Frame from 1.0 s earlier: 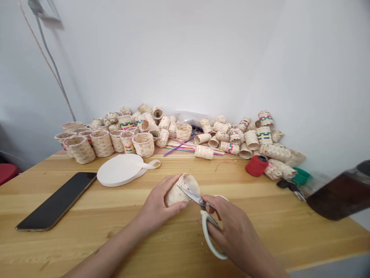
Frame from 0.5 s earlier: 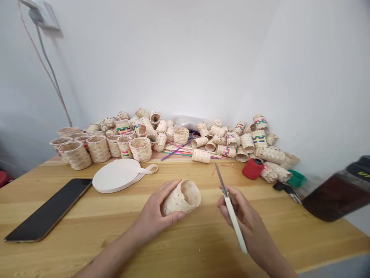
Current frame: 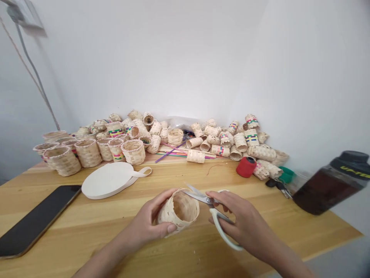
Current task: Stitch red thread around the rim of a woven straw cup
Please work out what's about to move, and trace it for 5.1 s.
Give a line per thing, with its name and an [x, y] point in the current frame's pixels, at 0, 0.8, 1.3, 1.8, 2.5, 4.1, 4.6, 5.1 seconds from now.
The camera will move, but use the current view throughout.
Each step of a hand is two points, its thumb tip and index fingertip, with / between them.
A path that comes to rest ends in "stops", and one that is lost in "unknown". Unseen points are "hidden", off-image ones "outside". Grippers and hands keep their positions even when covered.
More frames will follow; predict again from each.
plain woven straw cup: [179, 212] [180, 219] [179, 220] [172, 202] [138, 173] [150, 185] [151, 187] [159, 192]
white-handled scissors: [215, 212] [214, 214] [215, 215] [277, 200] [284, 204] [287, 204] [303, 232] [303, 232]
left hand: [175, 226]/[181, 189] [172, 234]/[184, 196] [171, 235]/[184, 196] [170, 203]/[171, 179] [133, 168]/[136, 162] [147, 176]/[148, 170] [150, 179]/[153, 171] [157, 184]/[158, 177]
right hand: [218, 214]/[207, 196] [215, 217]/[202, 199] [215, 214]/[204, 199] [280, 199]/[273, 195] [158, 240]/[161, 203] [251, 214]/[254, 200] outside/[216, 249] outside

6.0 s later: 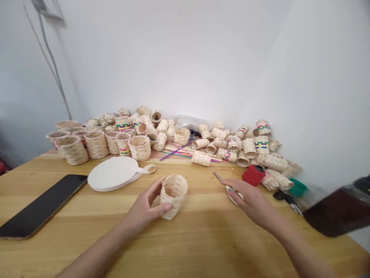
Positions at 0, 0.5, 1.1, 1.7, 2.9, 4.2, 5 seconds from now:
plain woven straw cup: [173, 196] [175, 199] [176, 199] [190, 187] [185, 189] [173, 179] [181, 192]
left hand: [171, 205]/[170, 177] [177, 214]/[173, 180] [178, 208]/[177, 183] [173, 203]/[168, 177] [184, 190]/[181, 173] [167, 177]/[172, 174] [169, 180]/[172, 178]
right hand: [227, 193]/[218, 185] [185, 207]/[180, 180] [183, 206]/[180, 183] [188, 198]/[191, 177] [192, 194]/[191, 175] [188, 208]/[190, 218] [185, 192]/[192, 175]

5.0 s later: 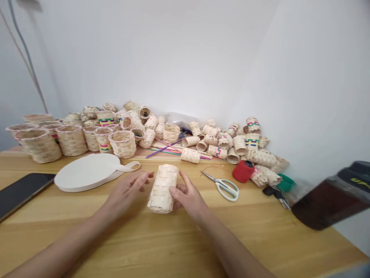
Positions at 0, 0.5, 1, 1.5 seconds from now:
white-handled scissors: [222, 185] [223, 185] [255, 208] [246, 200]
left hand: [150, 176]/[156, 174] [153, 185]/[156, 179] unknown
right hand: [168, 188]/[179, 172] [231, 188]/[225, 183] [273, 223]/[259, 211] [186, 188]/[177, 177]

